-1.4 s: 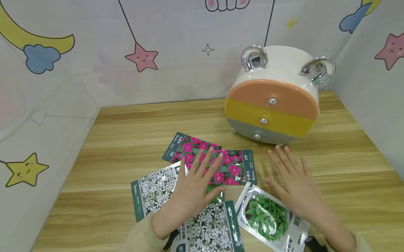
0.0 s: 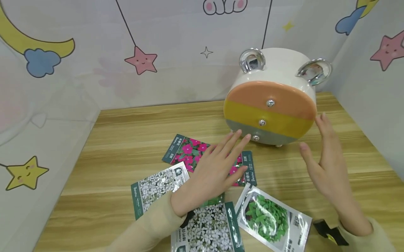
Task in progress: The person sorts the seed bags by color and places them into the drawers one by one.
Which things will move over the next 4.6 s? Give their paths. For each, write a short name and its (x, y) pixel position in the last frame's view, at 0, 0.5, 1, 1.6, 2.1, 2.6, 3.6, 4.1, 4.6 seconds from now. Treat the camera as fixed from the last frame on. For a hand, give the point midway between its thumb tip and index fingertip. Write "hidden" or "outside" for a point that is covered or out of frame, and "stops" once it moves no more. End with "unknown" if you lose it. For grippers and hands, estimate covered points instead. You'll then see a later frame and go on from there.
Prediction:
left hand: (244, 151) (246, 143) (248, 134) (254, 121) (260, 114) (264, 108) (269, 105) stops
right hand: (303, 131) (306, 122) (316, 111) (319, 104) (318, 99) (314, 99) (314, 98) unknown

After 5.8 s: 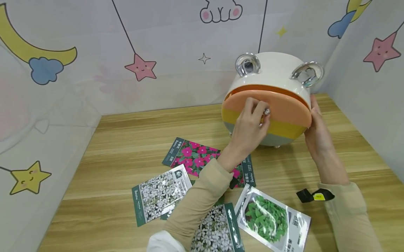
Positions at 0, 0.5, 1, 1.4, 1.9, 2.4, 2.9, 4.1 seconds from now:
orange drawer: (268, 107) (267, 109) (267, 111) (266, 112) (266, 114) (266, 115) (266, 117) (265, 121)
left hand: (263, 112) (262, 116) (261, 120) (260, 123) (260, 126) (260, 129) (259, 132) (257, 140)

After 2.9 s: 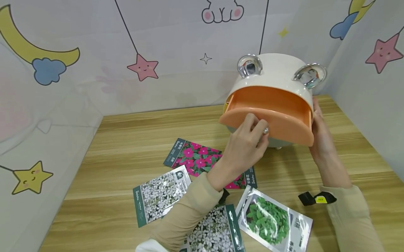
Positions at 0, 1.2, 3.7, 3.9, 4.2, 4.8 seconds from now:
left hand: (260, 133) (258, 141) (235, 185) (231, 192) (225, 204) (212, 220)

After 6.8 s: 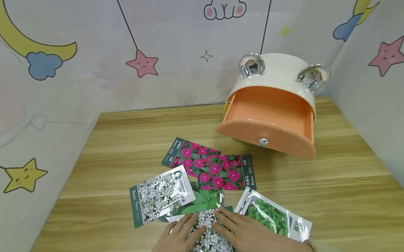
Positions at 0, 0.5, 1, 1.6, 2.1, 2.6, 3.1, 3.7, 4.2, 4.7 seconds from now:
white flower seed packet: (208, 233) (207, 233) (207, 233) (206, 227) (208, 222) (213, 218) (221, 213) (234, 209) (241, 207) (259, 201)
left hand: (204, 240) (203, 242) (201, 244) (196, 235) (194, 230) (196, 227) (193, 213) (201, 211) (204, 208) (215, 213)
right hand: (214, 240) (216, 244) (218, 247) (217, 240) (217, 237) (222, 234) (233, 216) (253, 208) (267, 207) (287, 202)

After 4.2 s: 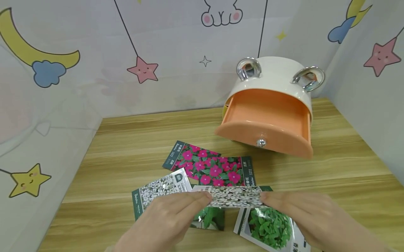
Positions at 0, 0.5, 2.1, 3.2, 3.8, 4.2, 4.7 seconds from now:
white flower seed packet: (233, 197) (242, 189) (273, 146) (271, 120) (269, 115) stops
left hand: (205, 208) (214, 212) (234, 153) (236, 122) (240, 118) (239, 114) (236, 112)
right hand: (265, 205) (284, 200) unknown

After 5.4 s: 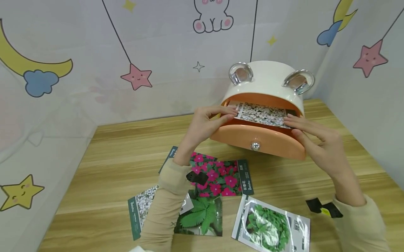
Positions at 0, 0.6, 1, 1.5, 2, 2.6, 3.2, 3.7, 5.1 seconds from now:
left hand: (231, 116) (229, 113) (223, 114) (217, 120) (211, 128) (209, 148) (200, 170) (197, 190) (172, 205)
right hand: (284, 128) (286, 128) (287, 129) (289, 131) (289, 136) (281, 147) (264, 164) (246, 170) (195, 194)

